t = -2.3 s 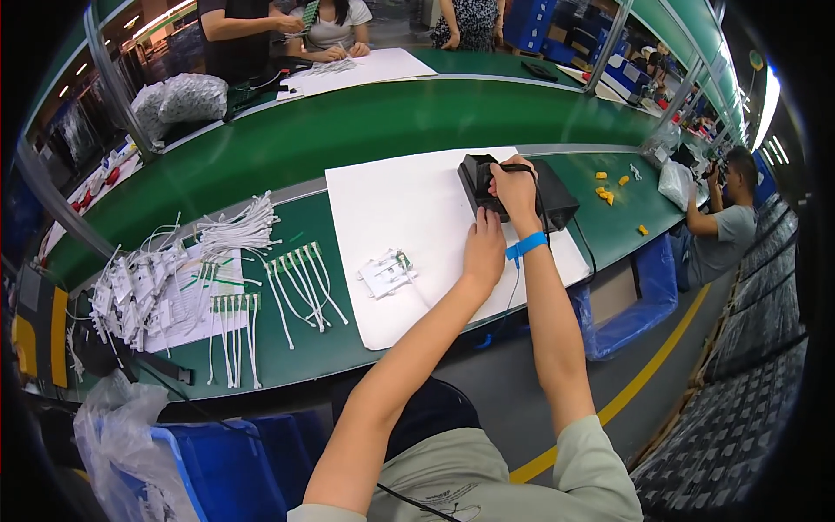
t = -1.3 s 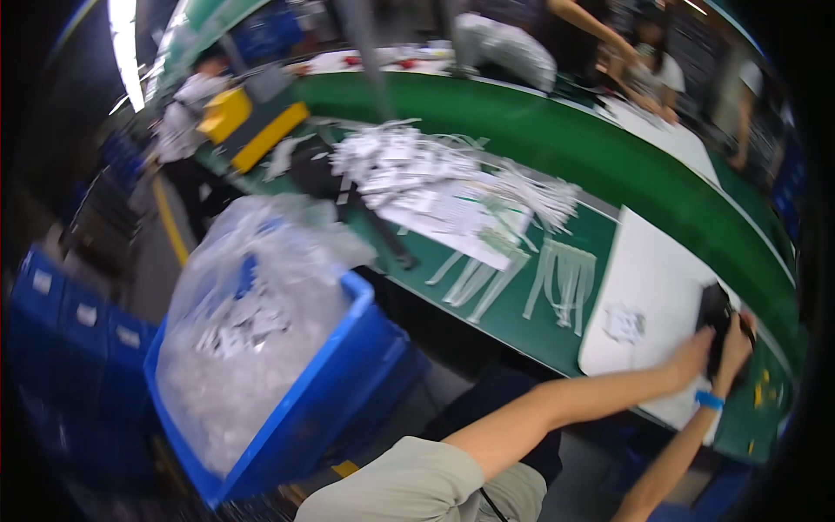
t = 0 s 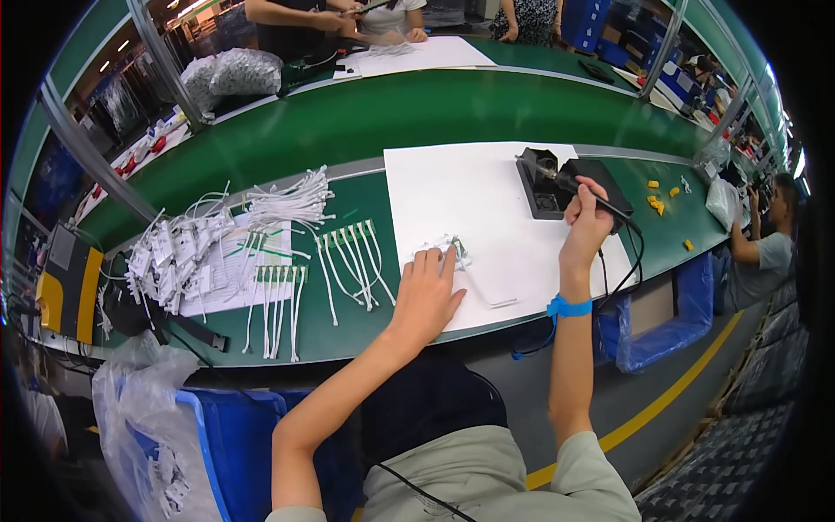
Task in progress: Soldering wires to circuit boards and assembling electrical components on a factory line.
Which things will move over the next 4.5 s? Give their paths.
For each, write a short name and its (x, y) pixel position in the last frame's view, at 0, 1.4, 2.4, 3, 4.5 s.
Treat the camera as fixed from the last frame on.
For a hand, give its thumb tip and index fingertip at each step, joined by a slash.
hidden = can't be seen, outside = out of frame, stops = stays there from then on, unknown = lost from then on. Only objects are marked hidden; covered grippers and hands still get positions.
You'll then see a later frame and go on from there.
black soldering iron: (578, 189) (533, 194) (533, 196) (521, 222) (503, 240)
white plastic housing with circuit board and wire: (444, 258) (426, 263) (427, 263) (424, 261) hidden
left hand: (459, 290)/(450, 251) (435, 285)/(438, 263) stops
right hand: (583, 183)/(577, 176) (531, 189)/(537, 193) (531, 195)/(538, 195) (524, 212)/(527, 216) (494, 232)/(503, 236)

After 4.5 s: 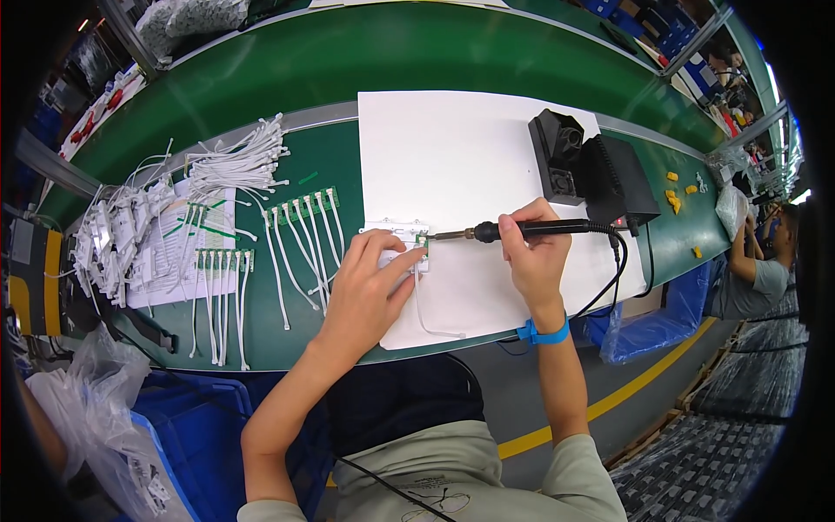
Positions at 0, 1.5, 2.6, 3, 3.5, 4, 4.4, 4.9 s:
black soldering iron: (506, 231) (523, 218) (499, 245) (494, 247) (493, 248) (512, 242) (530, 233) (546, 226)
right hand: (496, 218)/(507, 225) (519, 206)/(530, 209) (483, 235)/(502, 234) (478, 239)/(498, 238) (478, 239)/(498, 237) (500, 230)/(520, 231) (526, 219)/(543, 225) (547, 213)/(559, 221)

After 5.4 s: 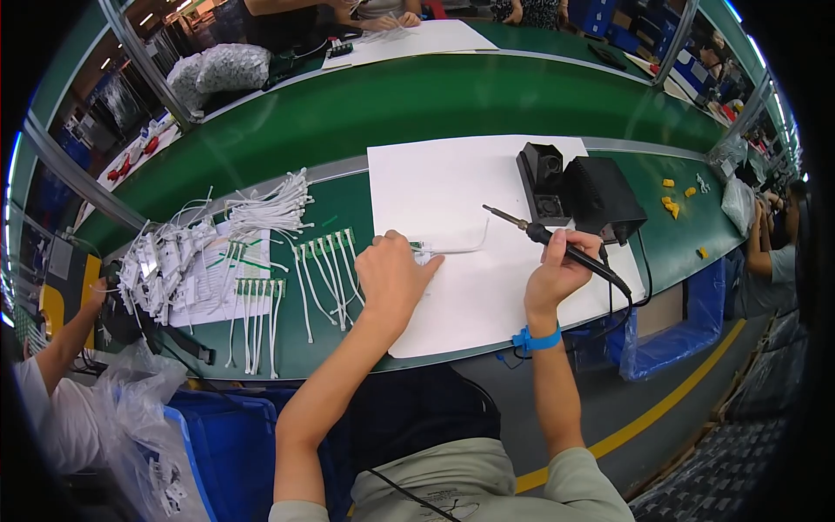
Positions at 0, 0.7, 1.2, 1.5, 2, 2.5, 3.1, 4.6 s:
black soldering iron: (549, 239) (573, 234) (575, 235) (571, 232) (522, 219) (465, 200) (462, 237) (454, 238)
white plastic housing with circuit board and wire: (404, 260) (401, 254) (390, 256) (401, 256) (405, 253) (417, 245) stops
left hand: (434, 260)/(394, 252) (447, 258)/(443, 252) (377, 236)/(372, 243) (376, 250)/(379, 244) (384, 262)/(388, 251) (421, 274)/(403, 242) (430, 270)/(407, 242) (436, 269)/(411, 243)
right hand: (559, 229)/(564, 237) (586, 227)/(586, 237) (585, 226)/(585, 237) (579, 222)/(580, 232) (516, 211)/(527, 211) (456, 205)/(462, 192) (446, 228)/(457, 230) (440, 227)/(452, 233)

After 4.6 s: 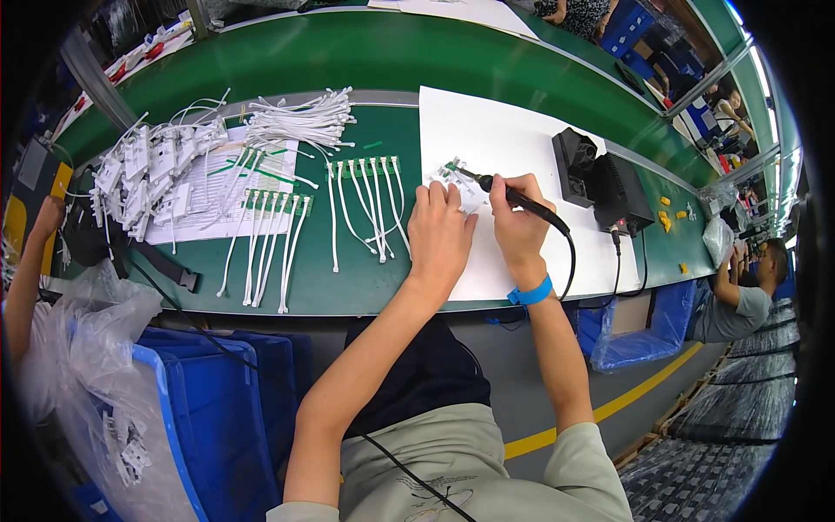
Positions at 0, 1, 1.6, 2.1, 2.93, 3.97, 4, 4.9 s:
black soldering iron: (504, 191) (537, 190) (557, 189) (569, 189) (524, 197) (509, 186) stops
left hand: (470, 219)/(451, 188) (446, 211)/(451, 198) (444, 167)/(432, 164) (474, 220)/(424, 212) (463, 220)/(438, 187) (464, 209)/(442, 185) stops
right hand: (492, 177)/(501, 185) (534, 179)/(538, 184) (558, 182)/(559, 187) (572, 185)/(573, 187) (518, 186)/(527, 189) (501, 178)/(505, 183) (501, 177)/(505, 182) (497, 172)/(500, 181)

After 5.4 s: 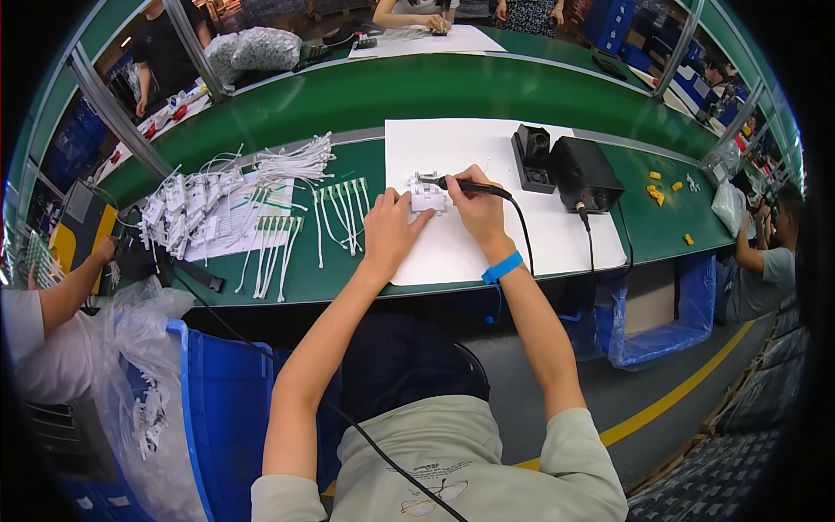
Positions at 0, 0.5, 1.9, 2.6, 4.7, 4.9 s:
black soldering iron: (458, 184) (456, 185) (570, 152) (563, 133) (546, 140) (546, 140)
right hand: (446, 179)/(453, 184) (443, 178)/(454, 186) (567, 139)/(570, 151) (556, 125)/(563, 134) (488, 312)/(592, 232) (404, 459)/(372, 399)

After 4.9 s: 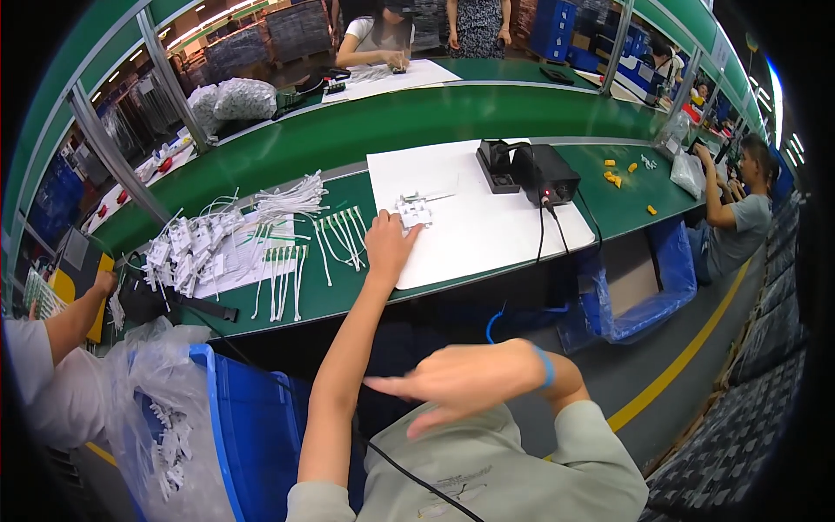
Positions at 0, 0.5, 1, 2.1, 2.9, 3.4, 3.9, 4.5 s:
white plastic housing with circuit board and wire: (414, 211) (414, 211) (414, 211) (405, 194) (147, 224) (158, 237) (154, 256) hidden
left hand: (419, 227)/(398, 225) (418, 229)/(398, 226) (417, 235)/(398, 228) (405, 220)/(381, 202) (153, 231)/(143, 245) (164, 247)/(152, 256) (132, 357)/(123, 373) (198, 448)/(191, 435)
right hand: (438, 434)/(398, 387) (397, 409)/(362, 358) (416, 402)/(406, 371) (407, 400)/(401, 375) (401, 377)/(406, 374) (400, 370)/(407, 368) (401, 363)/(409, 366) (406, 385)/(410, 378)

